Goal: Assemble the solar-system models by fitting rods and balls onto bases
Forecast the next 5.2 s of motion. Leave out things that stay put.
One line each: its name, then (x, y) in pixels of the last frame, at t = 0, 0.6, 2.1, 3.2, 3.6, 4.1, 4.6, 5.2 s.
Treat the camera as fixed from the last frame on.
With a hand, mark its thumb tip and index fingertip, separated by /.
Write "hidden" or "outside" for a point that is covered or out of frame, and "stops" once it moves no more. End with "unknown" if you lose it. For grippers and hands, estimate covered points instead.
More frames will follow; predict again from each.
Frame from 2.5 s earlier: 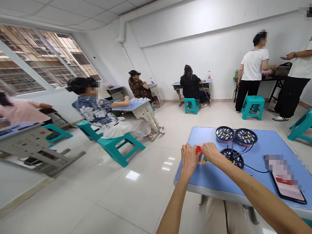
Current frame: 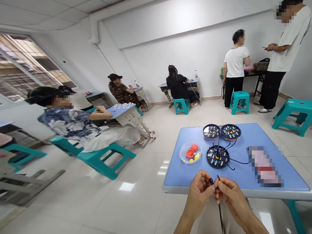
short black bent rod: (218, 178) (216, 182) (225, 181) (222, 183) (224, 179) (223, 157) (216, 149) (216, 148)
small black connector: (211, 181) (209, 182) (217, 182) (219, 184) (219, 183) (219, 156) (215, 151) (215, 150)
left hand: (217, 184)/(210, 182) (213, 186)/(214, 176) (216, 187)/(216, 180) (218, 189)/(220, 183) (220, 186)/(220, 180) (222, 158)/(221, 150) (217, 153)/(216, 146) (216, 153)/(217, 145)
right hand: (218, 181)/(214, 189) (218, 176)/(214, 182) (227, 175)/(224, 179) (224, 177)/(223, 183) (223, 178)/(223, 184) (225, 159)/(224, 161) (221, 150)/(219, 152) (221, 151)/(219, 155)

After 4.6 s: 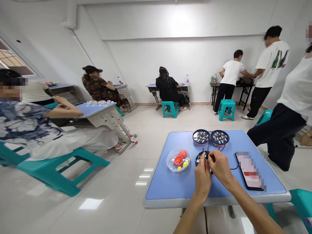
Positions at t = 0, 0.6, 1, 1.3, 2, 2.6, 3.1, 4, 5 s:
red hemisphere shell: (178, 161) (178, 161) (178, 161) (178, 161) (178, 161) (178, 161) (176, 149) (175, 152) (183, 177)
red hemisphere shell: (183, 154) (183, 154) (183, 154) (183, 154) (183, 154) (183, 154) (183, 154) (187, 141) (191, 174)
left hand: (207, 160)/(206, 152) (207, 160)/(208, 152) (206, 158)/(211, 153) (207, 159)/(212, 154) (205, 162)/(205, 151) (166, 171)/(170, 164) (167, 167)/(172, 161) (173, 149)/(174, 144) (183, 184)/(184, 168)
right hand: (211, 156)/(209, 159) (211, 158)/(210, 162) (212, 157)/(211, 161) (211, 157)/(209, 160) (207, 158)/(209, 160) (182, 160)/(178, 160) (175, 151)/(171, 148) (184, 137)/(181, 139) (186, 188)/(181, 170)

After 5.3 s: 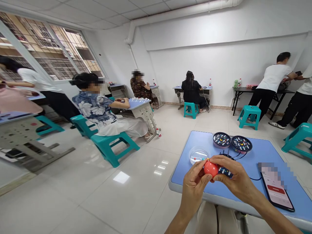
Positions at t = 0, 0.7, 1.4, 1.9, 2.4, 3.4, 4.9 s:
red hemisphere shell: (208, 168) (209, 172) (218, 173) (228, 175) (230, 177) (219, 171) (232, 152)
red hemisphere shell: (213, 169) (214, 173) (221, 175) (232, 175) (234, 177) (221, 173) (236, 152)
left hand: (211, 173)/(211, 160) (210, 173)/(215, 164) (220, 181)/(218, 165) (234, 180)/(229, 167) (239, 182)/(231, 169) (216, 168)/(219, 167) (226, 162)/(229, 159)
right hand: (212, 176)/(208, 163) (214, 178)/(207, 169) (218, 163)/(221, 176) (232, 162)/(221, 173) (233, 163)/(229, 177) (222, 179)/(218, 167) (232, 152)/(228, 148)

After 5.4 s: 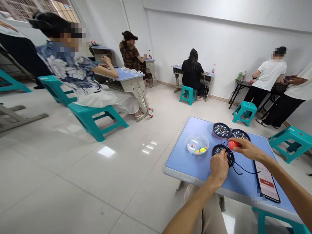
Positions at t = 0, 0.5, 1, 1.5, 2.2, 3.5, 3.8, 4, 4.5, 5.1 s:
red hemisphere shell: (234, 146) (235, 146) (235, 146) (234, 146) (232, 148) (230, 150) (230, 150) (231, 147) stops
yellow ringed planet ball: (202, 150) (202, 150) (202, 150) (202, 150) (202, 150) (202, 150) (202, 150) (202, 150) (202, 150) (199, 142)
left hand: (226, 153)/(228, 149) (225, 153)/(227, 149) (225, 152)/(227, 149) (224, 153)/(227, 150) (225, 153)/(227, 152) (225, 153)/(227, 152) (225, 153)/(226, 151) (225, 154)/(225, 149) (203, 164)/(205, 157) (193, 156)/(195, 149)
right hand: (232, 148)/(227, 141) (233, 149)/(227, 141) (234, 148)/(226, 142) (233, 149)/(227, 142) (234, 149)/(224, 145) (233, 151)/(222, 145) (239, 152)/(222, 143) (244, 150)/(227, 137) (206, 149)/(204, 152) (202, 144)/(197, 144)

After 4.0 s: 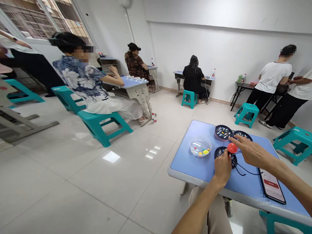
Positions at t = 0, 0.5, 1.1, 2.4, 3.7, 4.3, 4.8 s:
yellow ringed planet ball: (206, 152) (206, 152) (202, 144) (247, 189) (266, 169) stops
left hand: (228, 155)/(228, 150) (206, 165)/(208, 158) (197, 157)/(198, 151) (251, 191)/(248, 196) (257, 176)/(258, 167) (257, 174)/(264, 170) (257, 174)/(263, 173)
right hand: (246, 150)/(229, 138) (209, 150)/(207, 153) (205, 145)/(200, 146) (250, 194)/(246, 185) (268, 169)/(259, 166) stops

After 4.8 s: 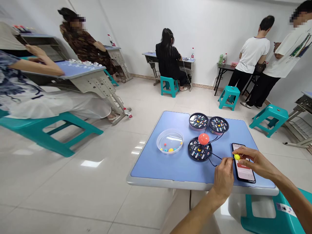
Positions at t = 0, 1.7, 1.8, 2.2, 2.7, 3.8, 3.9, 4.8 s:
small orange-yellow ball: (171, 150) (171, 150) (171, 150) (169, 148) (166, 144) (229, 129) (228, 130) (224, 132)
left hand: (230, 163)/(236, 160) (217, 203)/(221, 189) (204, 211)/(210, 199) (167, 208)/(174, 197) (156, 195)/(162, 186) (213, 122)/(215, 126) (215, 126)/(218, 128) (221, 136)/(221, 139)
right hand: (237, 159)/(231, 154) (189, 161)/(188, 167) (175, 156)/(174, 162) (170, 151)/(168, 148) (167, 148)/(163, 146) (229, 130)/(227, 130) (228, 129)/(225, 128) (224, 132)/(221, 132)

